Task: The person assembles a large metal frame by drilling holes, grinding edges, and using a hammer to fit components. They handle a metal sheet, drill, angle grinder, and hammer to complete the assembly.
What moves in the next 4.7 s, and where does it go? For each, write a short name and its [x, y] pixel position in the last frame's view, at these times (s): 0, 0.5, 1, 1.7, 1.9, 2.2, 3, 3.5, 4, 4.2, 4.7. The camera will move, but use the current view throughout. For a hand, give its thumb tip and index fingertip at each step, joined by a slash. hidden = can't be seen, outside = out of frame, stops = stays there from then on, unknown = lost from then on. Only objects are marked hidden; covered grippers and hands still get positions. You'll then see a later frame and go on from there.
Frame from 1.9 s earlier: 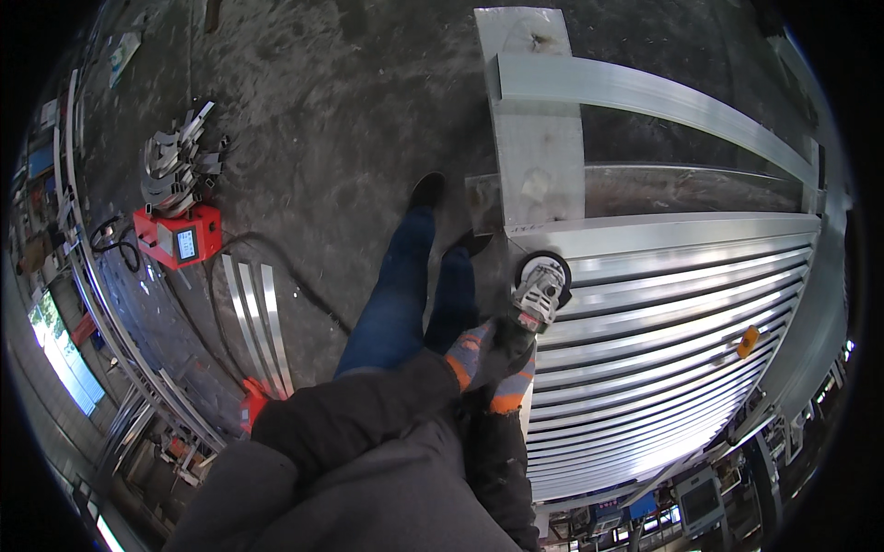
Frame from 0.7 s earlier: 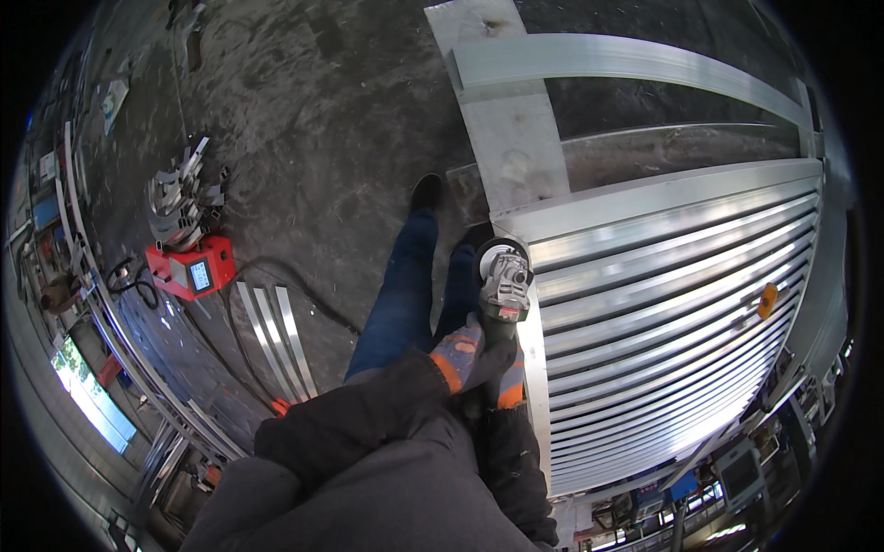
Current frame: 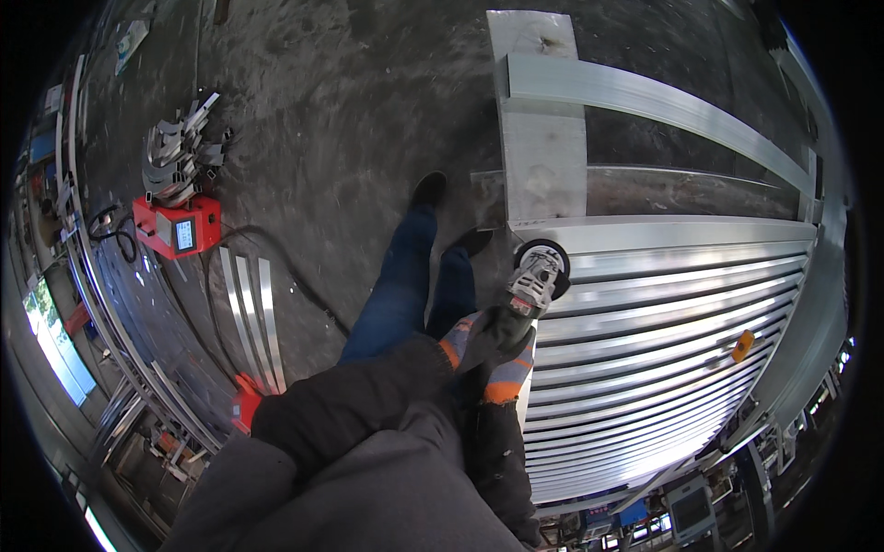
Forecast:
green angle grinder with power cord: [524, 306] [529, 310] [533, 313] [525, 300] [530, 305] [537, 318] [512, 300] [512, 298] [542, 307] [524, 290] [540, 305]
left hand: [506, 314]/[509, 326] [521, 332]/[524, 336] [517, 338]/[523, 331] [517, 321]/[520, 323] [511, 320]/[518, 320] [520, 342]/[528, 332] [510, 336]/[495, 331] [498, 337]/[487, 329] [523, 328]/[533, 326] [517, 312]/[522, 309] [519, 322]/[529, 325]
right hand: [492, 328]/[511, 325] [501, 331]/[516, 329] [504, 332]/[516, 327] [498, 323]/[514, 321] [501, 325]/[519, 323] [508, 338]/[522, 327] [487, 336]/[494, 324] [490, 331]/[498, 318] [515, 321]/[530, 323] [501, 313]/[517, 310] [506, 320]/[521, 316]

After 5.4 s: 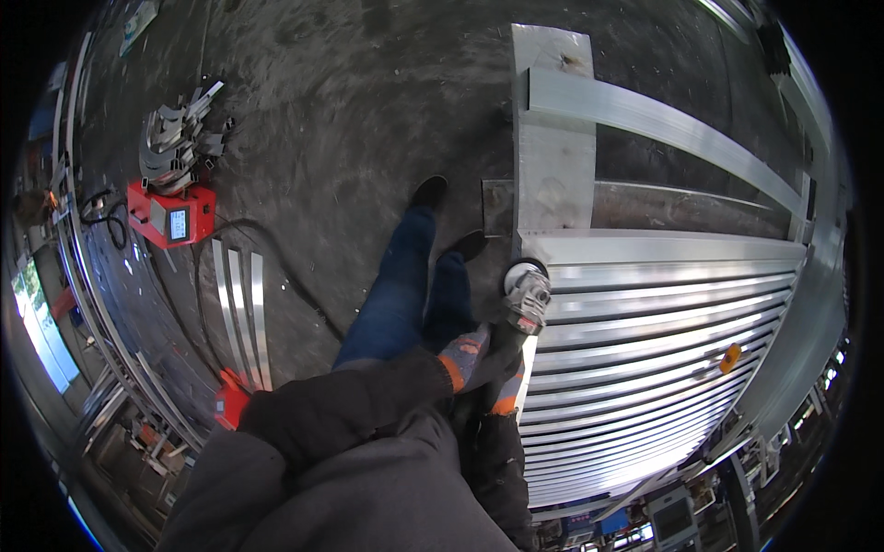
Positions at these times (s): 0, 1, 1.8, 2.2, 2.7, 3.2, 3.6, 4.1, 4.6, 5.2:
green angle grinder with power cord: [519, 324] [483, 298] [486, 309] [496, 304] [469, 312] [496, 308] [523, 315] [524, 312] [482, 305] [486, 311]
left hand: [511, 348]/[499, 337] [488, 334]/[476, 320] [481, 338]/[472, 326] [482, 333]/[472, 328] [477, 343]/[465, 333] [489, 339]/[481, 323] [512, 329]/[511, 327] [506, 338]/[511, 329] [475, 336]/[474, 325] [480, 343]/[481, 332]
right hand: [493, 349]/[502, 334] [460, 326]/[474, 312] [467, 331]/[480, 317] [469, 330]/[479, 317] [443, 335]/[459, 318] [468, 331]/[482, 322] [491, 330]/[511, 331] [494, 332]/[510, 331] [457, 329]/[472, 314] [459, 333]/[473, 319]

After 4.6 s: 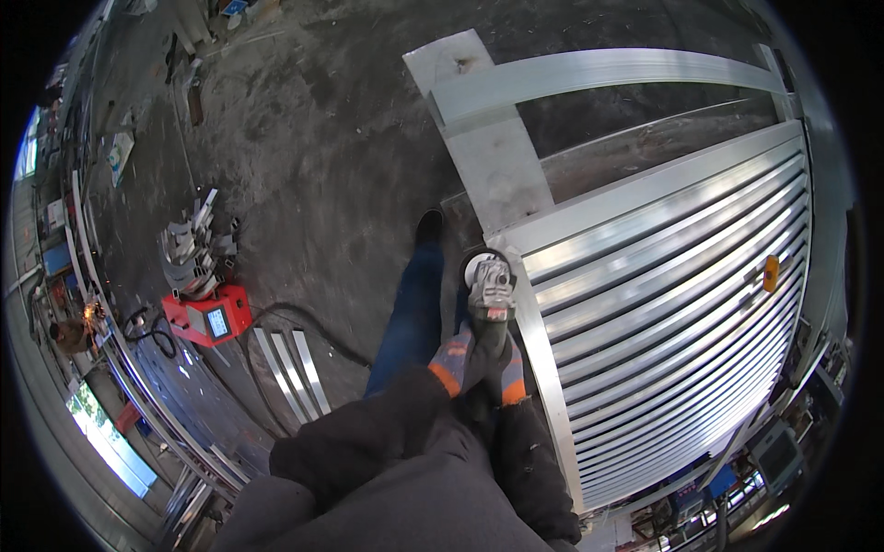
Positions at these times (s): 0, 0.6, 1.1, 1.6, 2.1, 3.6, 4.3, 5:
green angle grinder with power cord: [490, 315] [494, 319] [511, 311] [565, 312] [435, 69] outside [765, 39] [805, 104]
left hand: [487, 345]/[485, 336] [495, 351]/[495, 340] [490, 342]/[501, 325] [427, 326]/[475, 300] [296, 125]/[349, 102] outside outside [788, 57]/[787, 76]
right hand: [475, 344]/[488, 326] [474, 346]/[487, 330] [482, 330]/[491, 315] [543, 293]/[538, 285] [368, 76]/[395, 77] outside unknown

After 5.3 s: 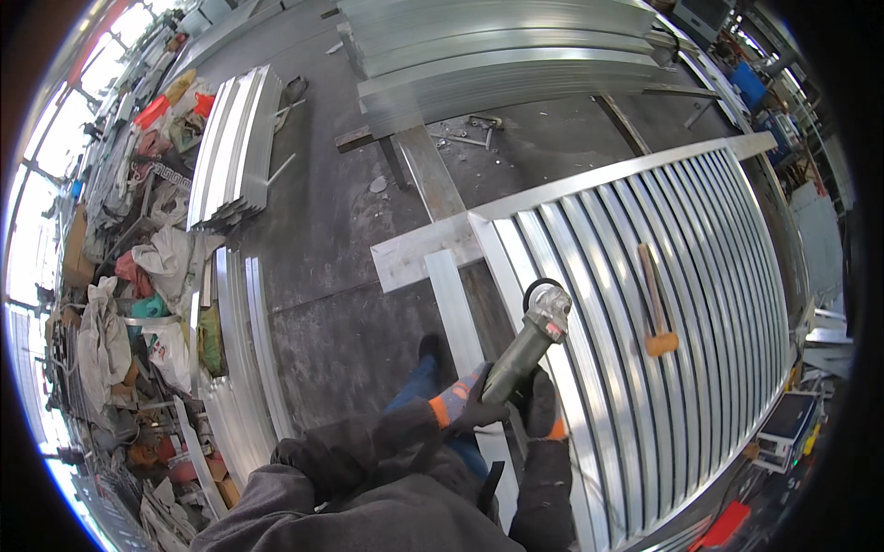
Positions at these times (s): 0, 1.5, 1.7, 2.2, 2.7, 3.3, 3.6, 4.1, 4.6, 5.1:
green angle grinder with power cord: [525, 346] [507, 265] [506, 265] [503, 264] [499, 257] [498, 256] [497, 254] [500, 254] [498, 253] [511, 257]
left hand: [508, 412]/[505, 370] [497, 259]/[503, 272] [496, 260]/[502, 272] [498, 261]/[505, 272] [494, 257]/[501, 268] [493, 256]/[499, 266] [491, 253]/[497, 266] [492, 252]/[498, 263] [492, 250]/[498, 260] [500, 251]/[509, 263]
right hand: [542, 377]/[522, 363] [488, 280]/[498, 284] [489, 279]/[497, 283] [485, 278]/[496, 279] [482, 274]/[494, 273] [482, 272]/[495, 272] [479, 270]/[493, 270] [481, 269]/[492, 271] [481, 270]/[493, 270] [490, 278]/[505, 278]

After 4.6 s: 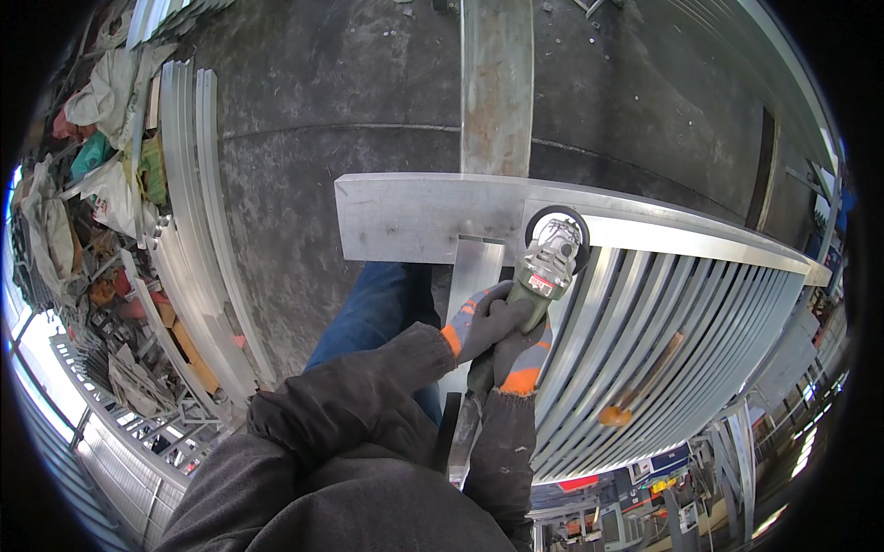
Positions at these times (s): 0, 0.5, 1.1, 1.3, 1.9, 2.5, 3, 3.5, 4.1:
green angle grinder with power cord: [536, 290] [548, 304] [529, 291] [523, 299] [506, 305] stops
left hand: [530, 306]/[530, 295] [540, 317]/[541, 307] [528, 311]/[523, 301] [524, 315]/[518, 299] [511, 324]/[509, 306] [517, 318]/[511, 303] [513, 321]/[509, 303] stops
right hand: [500, 306]/[516, 296] [505, 313]/[524, 307] [500, 310]/[510, 302] [491, 316]/[503, 307] [480, 324]/[485, 313] [479, 322]/[481, 311] stops

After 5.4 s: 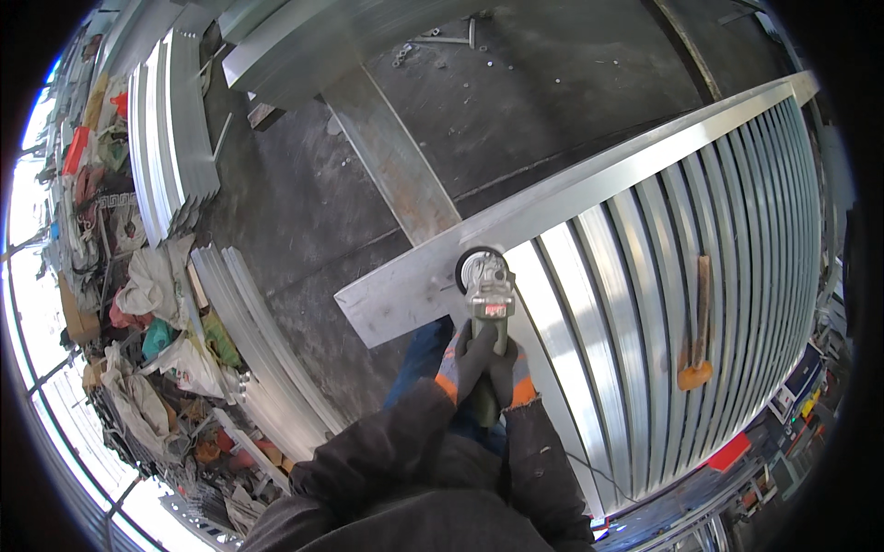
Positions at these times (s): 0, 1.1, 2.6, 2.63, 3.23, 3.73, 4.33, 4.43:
green angle grinder with power cord: [489, 316] [590, 418] [483, 509] [481, 517] outside [539, 526] outside outside
left hand: [486, 332]/[489, 323] [495, 458]/[526, 439] [425, 481]/[446, 474] [425, 495]/[447, 489] outside/[470, 551] [525, 531]/[524, 520] outside outside
right hand: [477, 345]/[478, 335] [565, 403]/[559, 397] [466, 513]/[472, 507] [467, 520]/[472, 513] outside [431, 512]/[427, 506] [534, 539]/[534, 535] [548, 531]/[555, 523]

